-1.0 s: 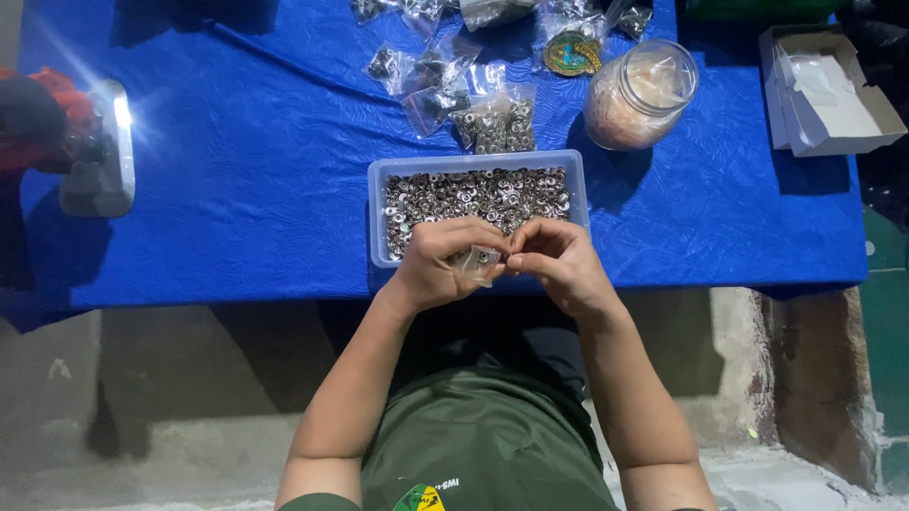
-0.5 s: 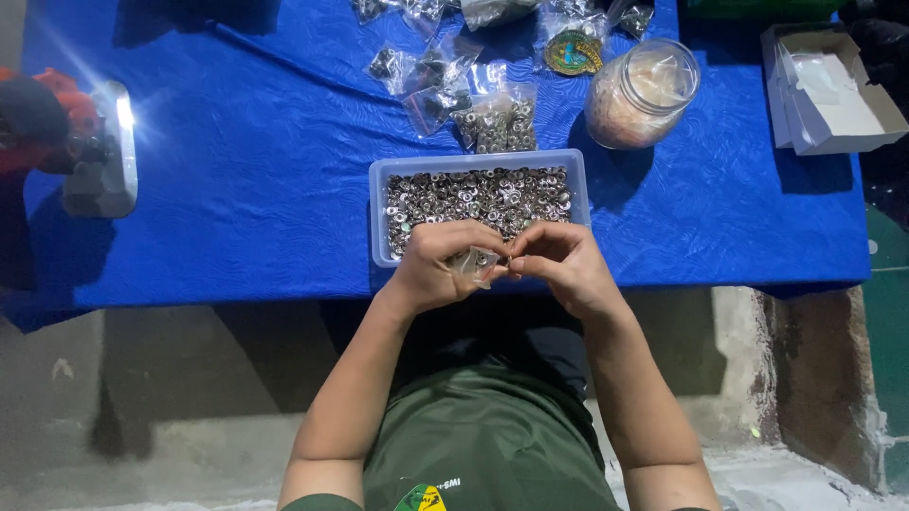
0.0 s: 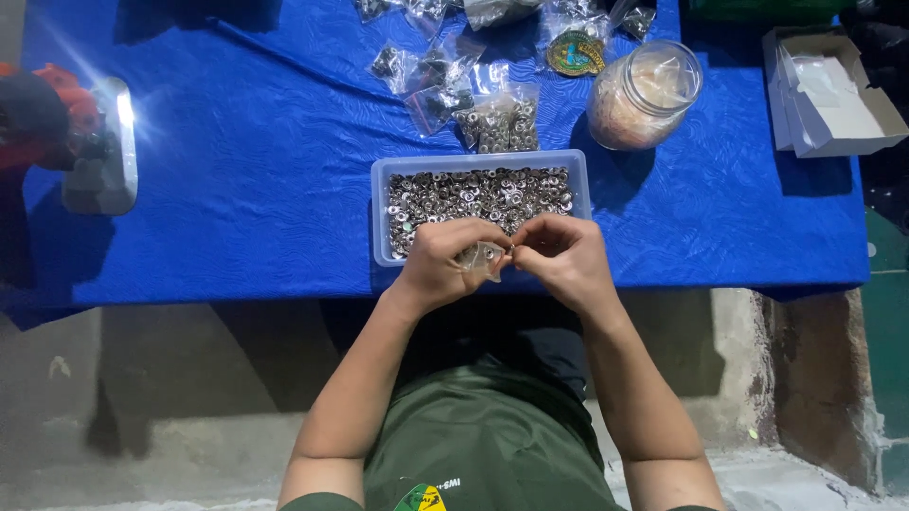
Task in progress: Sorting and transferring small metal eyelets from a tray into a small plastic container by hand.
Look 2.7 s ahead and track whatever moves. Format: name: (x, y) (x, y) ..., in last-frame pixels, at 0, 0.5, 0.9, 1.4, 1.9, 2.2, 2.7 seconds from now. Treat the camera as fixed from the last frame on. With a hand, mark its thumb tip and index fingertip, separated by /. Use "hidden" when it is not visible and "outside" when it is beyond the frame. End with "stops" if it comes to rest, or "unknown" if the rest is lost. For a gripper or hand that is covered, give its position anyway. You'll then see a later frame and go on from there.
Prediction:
small clear plastic bag: (483, 260) (477, 232) (447, 201) (457, 212) stops
left hand: (512, 253)/(510, 248) (497, 231)/(499, 218) (471, 205)/(462, 193) (482, 222)/(471, 210) stops
right hand: (513, 253)/(509, 242) (507, 226)/(505, 214) (489, 233)/(482, 223) (500, 206)/(499, 202) (500, 213)/(497, 200) stops

